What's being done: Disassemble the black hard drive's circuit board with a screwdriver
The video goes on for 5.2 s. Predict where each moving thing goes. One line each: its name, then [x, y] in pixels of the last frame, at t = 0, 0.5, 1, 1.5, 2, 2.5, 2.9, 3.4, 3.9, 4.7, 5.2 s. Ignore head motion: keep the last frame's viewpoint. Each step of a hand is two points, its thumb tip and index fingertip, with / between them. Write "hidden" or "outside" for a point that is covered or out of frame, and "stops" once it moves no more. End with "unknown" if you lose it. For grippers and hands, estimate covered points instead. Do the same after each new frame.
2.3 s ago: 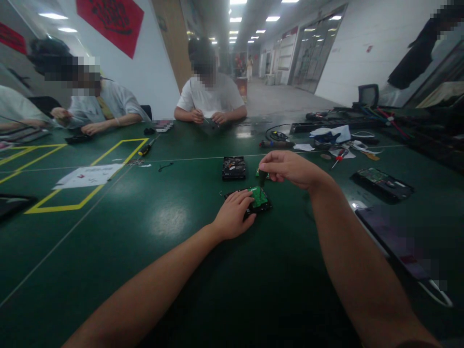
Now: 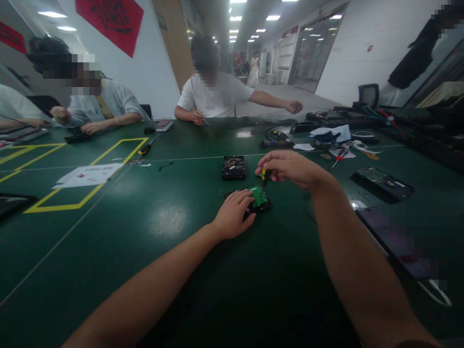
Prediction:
right hand: [262, 167]/[261, 168] [258, 167]/[263, 167] [260, 167]/[260, 167] [261, 162]/[258, 166] [259, 167]/[263, 168] [260, 165]/[258, 172] [262, 167]/[260, 171] [260, 169]/[263, 176] [261, 165]/[256, 173] [261, 167]/[262, 174] [259, 166]/[257, 177]

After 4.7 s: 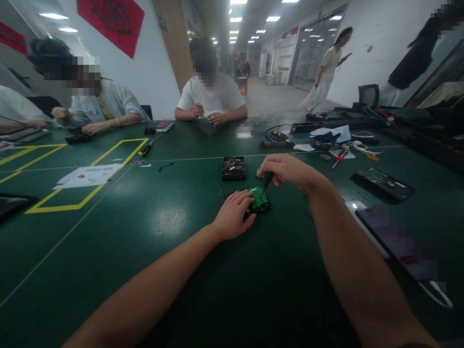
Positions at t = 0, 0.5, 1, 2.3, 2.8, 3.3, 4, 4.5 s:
right hand: [261, 167]/[262, 174] [259, 166]/[257, 177] [257, 169]/[262, 177] [267, 183]/[265, 179] stops

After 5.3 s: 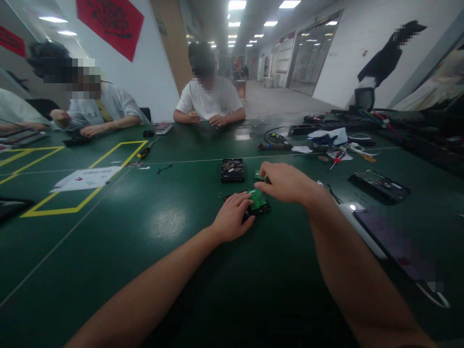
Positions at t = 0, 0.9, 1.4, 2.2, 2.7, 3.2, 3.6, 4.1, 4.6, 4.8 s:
right hand: [260, 183]/[262, 177] [265, 186]/[258, 181] [265, 186]/[259, 182] [264, 180]/[268, 178] [268, 182]/[261, 178] [264, 183]/[260, 178] [266, 185]/[264, 181] [264, 187]/[263, 184] [262, 181]/[271, 181] [264, 184]/[266, 182]

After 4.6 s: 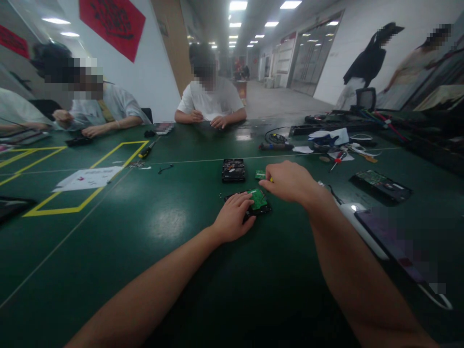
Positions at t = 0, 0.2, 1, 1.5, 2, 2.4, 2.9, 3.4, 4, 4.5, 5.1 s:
right hand: [263, 181]/[271, 182] [264, 184]/[266, 182] [267, 189]/[260, 186] [263, 181]/[268, 180] [264, 181]/[268, 180] [266, 183]/[264, 179] stops

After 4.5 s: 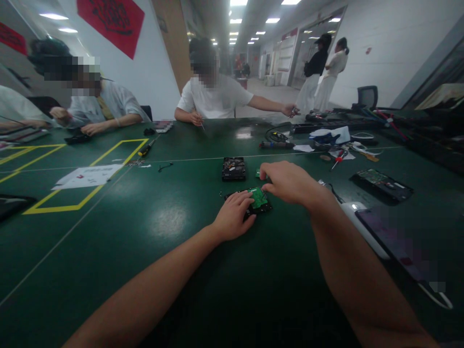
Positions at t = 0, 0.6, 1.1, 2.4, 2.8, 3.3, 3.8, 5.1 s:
right hand: [265, 186]/[263, 179] [269, 184]/[262, 180] [263, 179]/[268, 175] [261, 186]/[257, 179] [261, 182]/[264, 177] [257, 175]/[258, 173] [258, 166]/[260, 167] [259, 168]/[266, 168]

